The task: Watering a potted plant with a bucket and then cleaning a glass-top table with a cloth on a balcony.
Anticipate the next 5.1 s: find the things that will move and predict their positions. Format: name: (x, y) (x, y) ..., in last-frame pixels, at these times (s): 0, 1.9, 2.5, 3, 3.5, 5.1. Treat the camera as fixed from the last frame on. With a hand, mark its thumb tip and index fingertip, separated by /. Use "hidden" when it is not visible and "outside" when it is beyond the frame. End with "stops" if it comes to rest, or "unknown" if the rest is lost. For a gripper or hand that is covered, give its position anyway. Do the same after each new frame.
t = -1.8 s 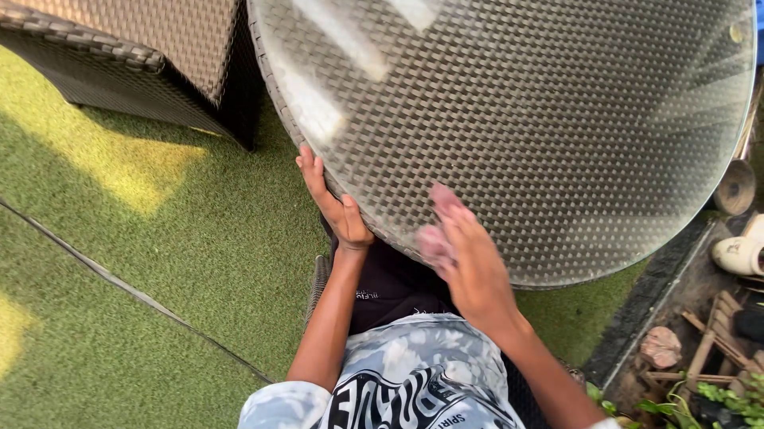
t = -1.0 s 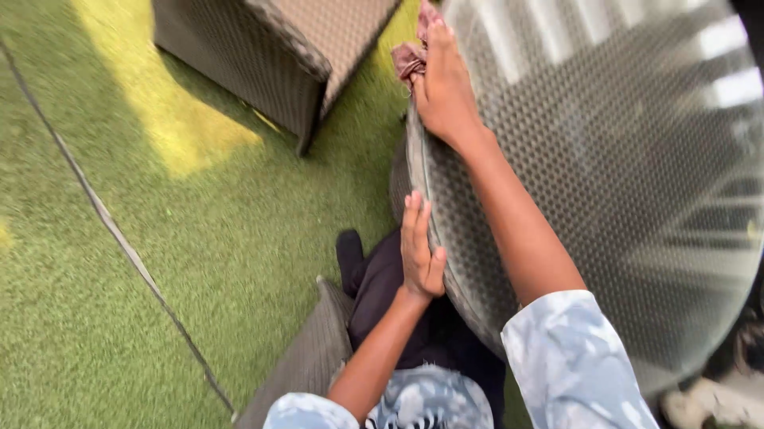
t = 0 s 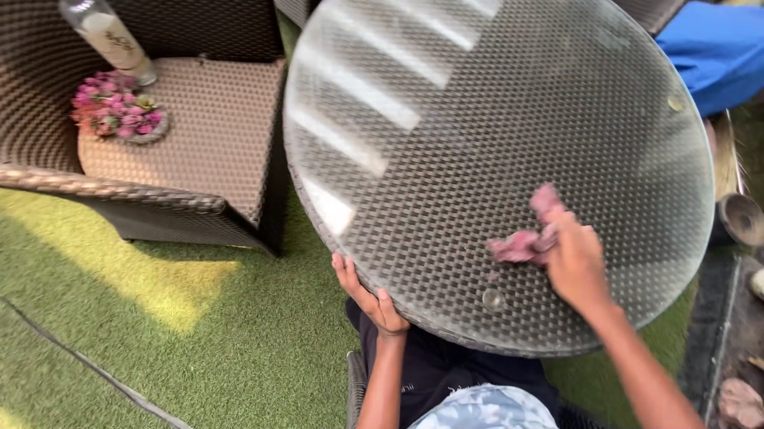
pink cleaning cloth: (534, 236) (645, 212) (626, 291) (662, 217) (659, 211) (441, 197)
left hand: (381, 289)/(347, 256) (447, 290)/(434, 297) (454, 297)/(443, 299) (460, 292)/(457, 294) (453, 281)/(439, 282) (392, 284)/(360, 251)
right hand: (557, 240)/(552, 213) (681, 220)/(700, 181) (652, 321)/(661, 291) (699, 215)/(719, 197) (680, 201)/(674, 184) (403, 130)/(414, 143)

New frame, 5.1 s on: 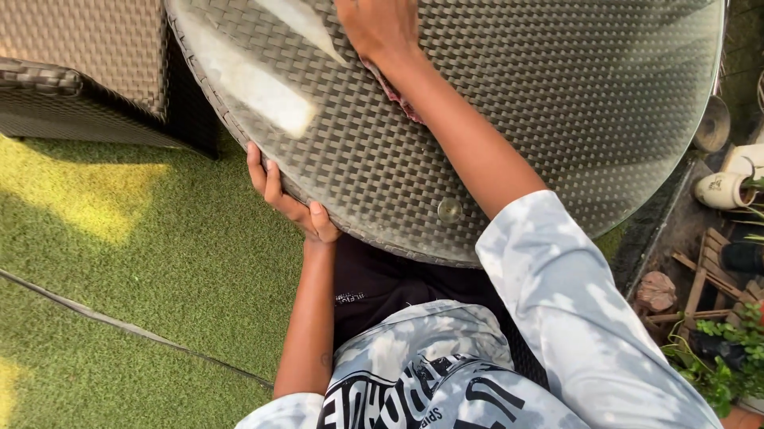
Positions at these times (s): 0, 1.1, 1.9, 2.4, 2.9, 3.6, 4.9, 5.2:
pink cleaning cloth: (392, 91) (486, 167) (406, 76) (422, 134) (440, 199) (619, 225) outside (373, 76)
left hand: (316, 201)/(272, 160) (318, 200)/(273, 159) (319, 200)/(273, 156) (317, 205)/(275, 163) (324, 210)/(274, 161) (384, 244)/(346, 206) (385, 226)/(329, 191) (381, 215)/(320, 187)
right hand: outside/(356, 8) (510, 139)/(515, 129) (405, 100)/(425, 46) unknown

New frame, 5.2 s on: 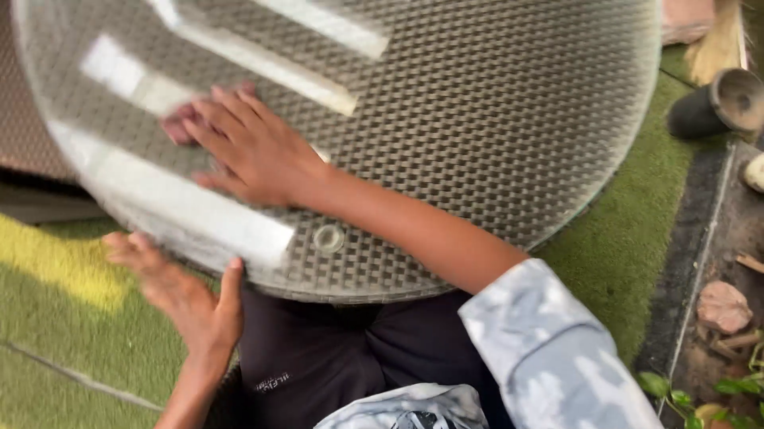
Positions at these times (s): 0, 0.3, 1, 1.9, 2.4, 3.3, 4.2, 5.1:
pink cleaning cloth: (191, 119) (428, 215) outside (559, 45) (222, 218) (474, 4) hidden (275, 286)
left hand: (235, 259)/(134, 239) (235, 262)/(164, 219) (238, 258)/(177, 214) (248, 271)/(192, 226) (246, 274)/(175, 236) (106, 197)/(63, 177) (118, 227)/(84, 189) (91, 223)/(55, 176)
right hand: (201, 182)/(190, 117) (425, 263)/(424, 204) (408, 18)/outside (549, 58)/(559, 27) (237, 266)/(205, 220) (461, 16)/outside unknown

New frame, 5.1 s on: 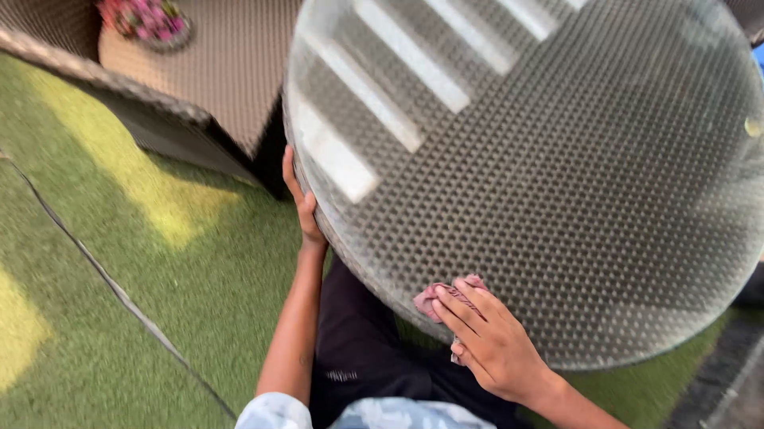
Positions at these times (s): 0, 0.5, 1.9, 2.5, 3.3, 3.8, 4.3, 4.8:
pink cleaning cloth: (444, 304) (346, 217) (490, 321) (723, 271) (642, 290) (680, 231) (716, 181) (575, 303)
left hand: (313, 196)/(291, 148) (307, 192)/(287, 145) (304, 205)/(286, 153) (350, 189)/(350, 131) (336, 228)/(309, 197) (330, 224)/(304, 187) (354, 222)/(336, 185) (341, 223)/(311, 187)
right hand: (453, 343)/(437, 298) (363, 241)/(340, 207) (474, 368)/(481, 318) (742, 280)/(712, 271) (637, 306)/(647, 276) (684, 254)/(669, 237) (714, 193)/(724, 175) (563, 332)/(577, 297)

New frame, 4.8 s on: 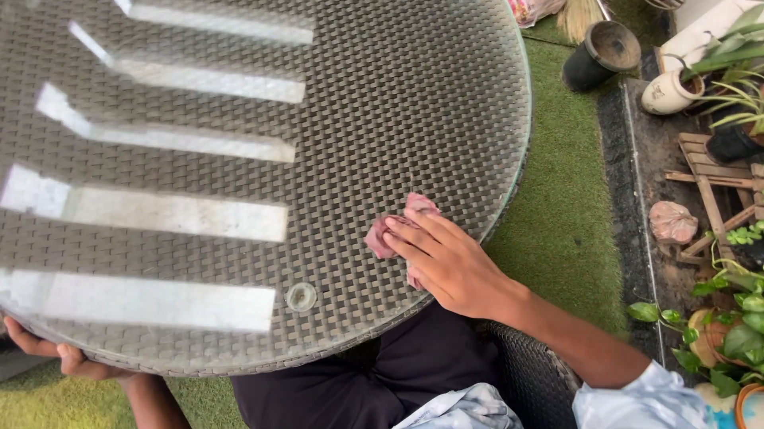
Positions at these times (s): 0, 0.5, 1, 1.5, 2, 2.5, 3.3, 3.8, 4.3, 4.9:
pink cleaning cloth: (398, 236) (463, 8) (280, 66) (306, 55) (180, 245) (22, 268) (75, 208) outside (162, 47) (382, 129)
left hand: (168, 331)/(74, 342) (110, 323)/(43, 310) (99, 320)/(78, 292) outside outside outside (24, 292)/outside (39, 298)/outside (44, 303)/outside (36, 302)/outside
right hand: (409, 267)/(392, 231) (462, 23)/outside (288, 89)/(270, 60) (317, 74)/(302, 46) (212, 261)/(163, 247) (56, 287)/outside (106, 226)/(64, 194) outside (170, 41)/(177, 33) (388, 152)/(380, 117)

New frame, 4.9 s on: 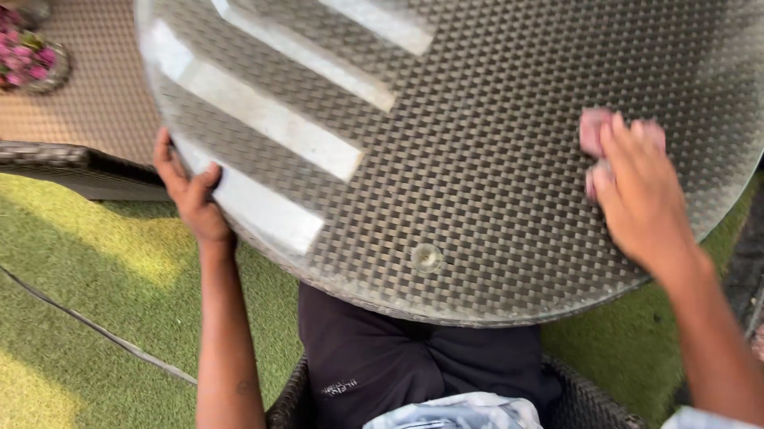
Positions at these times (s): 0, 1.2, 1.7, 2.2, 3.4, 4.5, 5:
pink cleaning cloth: (606, 141) (589, 238) (583, 236) (584, 236) (589, 246) (584, 250) (587, 259)
left hand: (217, 172)/(170, 128) (205, 162)/(169, 121) unknown
right hand: (600, 169)/(609, 127) (575, 263)/(581, 227) (570, 263)/(573, 230) (572, 266)/(574, 231) (582, 269)/(588, 238) (544, 312)/(569, 243) (541, 301)/(568, 253)

